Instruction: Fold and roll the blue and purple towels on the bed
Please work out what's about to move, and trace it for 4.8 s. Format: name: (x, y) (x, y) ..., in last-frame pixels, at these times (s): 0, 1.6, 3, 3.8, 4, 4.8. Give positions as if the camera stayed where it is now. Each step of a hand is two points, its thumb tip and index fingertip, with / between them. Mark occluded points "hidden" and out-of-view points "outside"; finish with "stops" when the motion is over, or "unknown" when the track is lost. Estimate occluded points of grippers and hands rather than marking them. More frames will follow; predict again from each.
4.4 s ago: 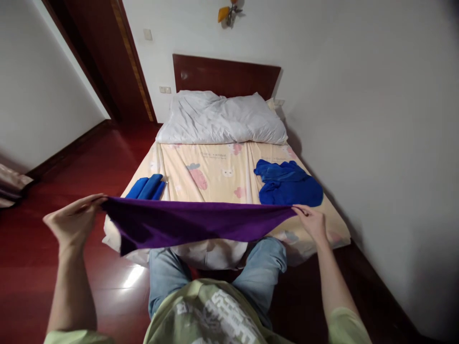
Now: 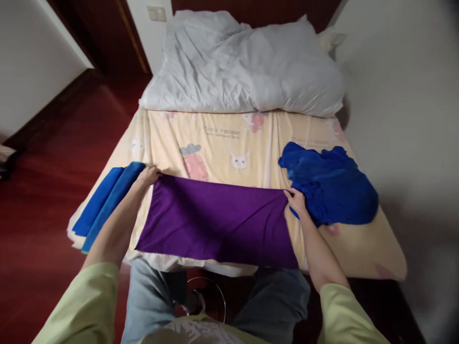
left hand: (159, 175)/(159, 175) (175, 192)/(170, 180) unknown
right hand: (284, 189)/(284, 191) (262, 194)/(267, 184) (296, 258)/(296, 259) (290, 273)/(294, 265) (235, 284)/(238, 277) (218, 264)/(219, 265)

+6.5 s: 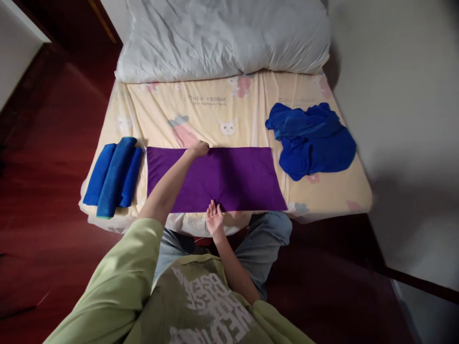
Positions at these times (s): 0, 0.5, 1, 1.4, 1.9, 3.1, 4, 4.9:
purple towel: (213, 179) (214, 178) (214, 178) (214, 177) (214, 177) (182, 100) (150, 103) (202, 175)

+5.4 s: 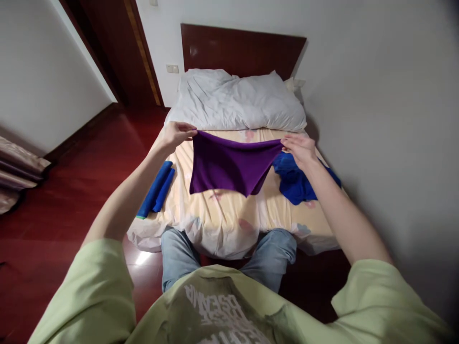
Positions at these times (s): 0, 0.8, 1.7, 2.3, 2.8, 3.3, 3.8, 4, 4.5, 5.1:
purple towel: (229, 165) (224, 198) (222, 200) (223, 200) (223, 201) (223, 193) (221, 198) (220, 201) (220, 199) (231, 177)
left hand: (196, 132)/(191, 127) (197, 220)/(196, 221) (195, 183)/(197, 178) (201, 178)/(199, 178) (198, 176)/(198, 177) (193, 175)/(192, 178) (196, 175)/(195, 176) (195, 176)/(197, 176) (195, 174)/(194, 175) (187, 162)/(185, 158)
right hand: (279, 139)/(285, 137) (255, 217)/(256, 218) (258, 212)/(256, 218) (250, 194)/(249, 198) (240, 174)/(240, 176) (253, 173)/(252, 174) (238, 175)/(240, 181) (236, 178)/(237, 179) (237, 173)/(238, 176) (282, 166)/(280, 165)

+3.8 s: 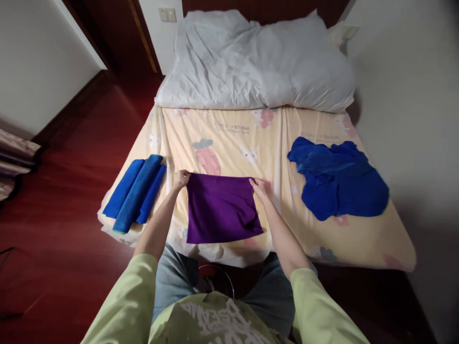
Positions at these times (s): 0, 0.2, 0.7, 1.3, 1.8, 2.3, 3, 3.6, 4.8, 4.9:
purple towel: (222, 207) (221, 210) (221, 209) (235, 224) (234, 258) (222, 203) (225, 195) stops
left hand: (191, 175)/(191, 175) (191, 177)/(193, 175) (190, 176)/(189, 176) (150, 198)/(151, 185) (133, 202)/(134, 186) (194, 163)/(193, 161) (194, 219)/(191, 213) (188, 223)/(186, 218) (258, 235)/(259, 230) (258, 234)/(258, 230)
right hand: (247, 178)/(249, 185) (244, 181)/(244, 181) (246, 176)/(247, 179) (343, 219)/(332, 206) (359, 231)/(343, 219) unknown

